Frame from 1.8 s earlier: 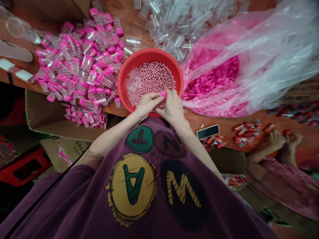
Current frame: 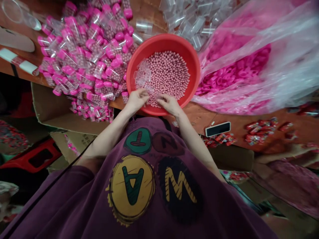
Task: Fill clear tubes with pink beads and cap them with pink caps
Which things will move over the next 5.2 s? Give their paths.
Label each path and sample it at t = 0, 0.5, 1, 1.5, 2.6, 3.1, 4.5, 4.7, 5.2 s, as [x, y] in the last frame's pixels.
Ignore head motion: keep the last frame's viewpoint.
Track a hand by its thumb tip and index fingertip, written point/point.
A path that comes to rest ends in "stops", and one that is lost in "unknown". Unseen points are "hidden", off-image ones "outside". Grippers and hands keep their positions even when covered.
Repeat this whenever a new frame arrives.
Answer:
clear plastic tube: [154, 97] [162, 86] [170, 91] [178, 86] [171, 91] [169, 95] hidden hidden hidden
pink cap: hidden hidden hidden [206, 82] [174, 85] [172, 89] hidden hidden hidden
clear plastic tube: hidden hidden hidden hidden hidden hidden [154, 89] [160, 91] [169, 90]
left hand: [150, 94]/[150, 90] [167, 92]/[165, 86] [169, 96]/[173, 93] [181, 88]/[183, 81] [175, 84]/[174, 84] [176, 88]/[173, 87] [144, 81]/[140, 80] [164, 93]/[162, 88] [167, 93]/[170, 94]
right hand: [155, 100]/[154, 101] [181, 101]/[177, 103] [196, 90]/[192, 90] [213, 77]/[205, 73] [179, 90]/[171, 82] [176, 90]/[177, 80] [152, 93]/[152, 85] [158, 96]/[159, 86] [199, 91]/[195, 89]

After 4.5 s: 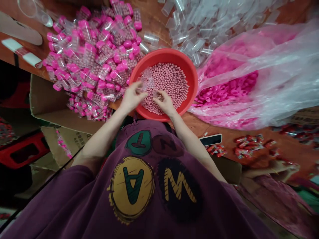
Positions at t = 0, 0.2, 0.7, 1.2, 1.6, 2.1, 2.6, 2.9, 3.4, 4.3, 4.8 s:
clear plastic tube: [155, 95] [160, 98] [168, 98] [173, 98] [162, 98] [170, 92] [171, 92] [173, 96] [163, 96] [169, 99] [170, 101]
pink cap: hidden hidden hidden [202, 93] [183, 88] [183, 107] [182, 86] [179, 89] [177, 89] [174, 94] [175, 96]
left hand: [147, 87]/[143, 85] [164, 100]/[163, 95] [166, 101]/[169, 101] [175, 101]/[177, 95] [166, 96]/[166, 97] [174, 93]/[173, 92] [175, 94]/[174, 90] [176, 93]/[176, 91] [163, 91]/[169, 91] [172, 94]/[171, 94] [171, 95]/[172, 95]
right hand: [152, 98]/[153, 92] [157, 102]/[160, 93] [196, 102]/[192, 100] [202, 95]/[200, 88] [184, 91]/[181, 85] [184, 106]/[183, 103] [183, 89]/[180, 81] [180, 91]/[176, 85] [177, 91]/[174, 86] [178, 96]/[173, 91] [177, 99]/[171, 95]

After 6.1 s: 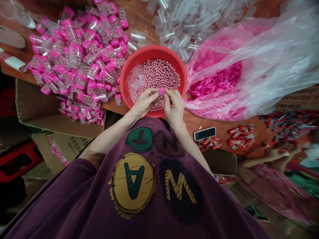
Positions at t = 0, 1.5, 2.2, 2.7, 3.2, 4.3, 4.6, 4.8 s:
clear plastic tube: [160, 98] [156, 97] [160, 98] [151, 102] hidden hidden hidden hidden
pink cap: [162, 91] [159, 93] [161, 91] [152, 98] hidden hidden hidden hidden
clear plastic tube: hidden hidden hidden hidden [143, 82] [163, 95] [164, 92] [162, 94]
pink cap: hidden hidden hidden hidden hidden hidden [196, 97] [189, 86]
left hand: [161, 90]/[160, 92] [161, 101]/[159, 93] [165, 94]/[161, 94] [155, 99]/[154, 100] [96, 57]/[89, 48] [163, 98]/[166, 94] [165, 96]/[168, 90] [162, 91]/[167, 90]
right hand: [166, 95]/[160, 90] [162, 99]/[156, 91] [152, 102]/[158, 89] [147, 105]/[150, 98] [142, 86]/[143, 80] [185, 101]/[182, 99] [193, 93]/[192, 90] [191, 88]/[188, 82]

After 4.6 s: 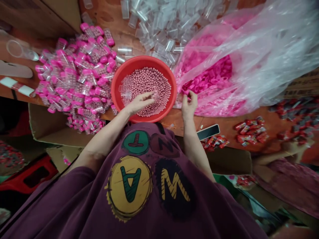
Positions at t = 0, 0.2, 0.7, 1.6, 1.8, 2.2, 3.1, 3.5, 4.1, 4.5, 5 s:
clear plastic tube: [154, 97] [151, 100] [146, 99] [148, 102] [150, 102] [149, 102] [149, 107] [148, 107] hidden hidden hidden
pink cap: [189, 96] [178, 87] [147, 91] [148, 95] [151, 96] [149, 96] [149, 100] [148, 101] hidden hidden hidden
clear plastic tube: hidden hidden hidden hidden hidden hidden hidden hidden [135, 94] [145, 102] [159, 99]
left hand: [155, 101]/[158, 94] [150, 97]/[156, 95] [146, 93]/[150, 97] [151, 93]/[151, 98] [153, 95]/[153, 98] [151, 95]/[153, 97] [151, 101]/[152, 104] [151, 101]/[150, 107] [114, 90]/[113, 82] [142, 102]/[145, 100] [158, 103]/[160, 99]
right hand: [185, 94]/[184, 90] [180, 89]/[177, 84] [148, 92]/[147, 88] [152, 97]/[147, 93] [154, 98]/[149, 94] [153, 100]/[146, 94] [145, 113]/[147, 97] [144, 112]/[146, 100] [135, 96]/[132, 92] [147, 103]/[146, 104] [183, 96]/[184, 91]

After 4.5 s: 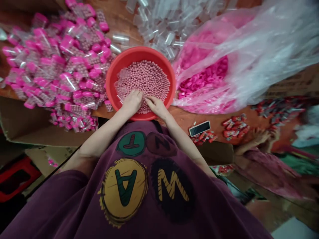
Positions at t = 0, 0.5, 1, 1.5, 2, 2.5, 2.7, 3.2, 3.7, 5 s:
clear plastic tube: [143, 98] [157, 95] [157, 86] [152, 94] [140, 104] [129, 105] [126, 100] [139, 96] [150, 96] [149, 101]
pink cap: hidden hidden hidden [170, 87] [138, 89] [138, 89] [138, 90] [141, 86] [143, 100] [138, 106]
left hand: [140, 98]/[142, 96] [156, 99]/[158, 95] [159, 90]/[164, 82] [153, 85]/[160, 88] [146, 104]/[148, 101] [132, 92]/[135, 102] [123, 87]/[132, 94] [138, 91]/[144, 88] [154, 92]/[154, 92] [154, 92]/[153, 96]
right hand: [146, 99]/[144, 100] [181, 93]/[181, 88] [181, 93]/[180, 92] [178, 88]/[174, 84] [150, 99]/[146, 98] [152, 92]/[150, 94] [140, 83]/[145, 84] [150, 83]/[147, 76] [158, 91]/[153, 82] [153, 97]/[146, 91]

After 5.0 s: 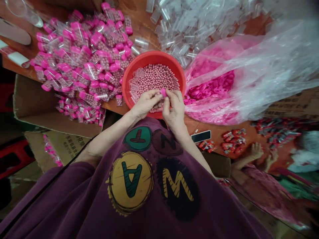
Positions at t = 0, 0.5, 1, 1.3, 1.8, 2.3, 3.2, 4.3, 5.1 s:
clear plastic tube: [161, 98] [159, 101] [160, 102] [160, 102] [153, 104] hidden hidden hidden hidden
pink cap: [163, 92] [166, 95] [163, 92] [161, 93] [152, 95] hidden hidden hidden hidden
clear plastic tube: hidden hidden hidden hidden hidden [135, 94] [150, 89] [165, 91] [161, 93]
pink cap: hidden hidden hidden hidden hidden hidden hidden [182, 85] [166, 86]
left hand: [168, 91]/[165, 94] [166, 98]/[163, 99] [166, 96]/[164, 99] [165, 97]/[163, 98] [157, 97]/[155, 102] unknown
right hand: [166, 96]/[160, 89] [166, 95]/[168, 87] [154, 106]/[160, 90] [154, 106]/[158, 91] [145, 107]/[151, 95] [132, 94]/[134, 92] [173, 98]/[171, 100] [183, 91]/[180, 89] [170, 94]/[167, 88]

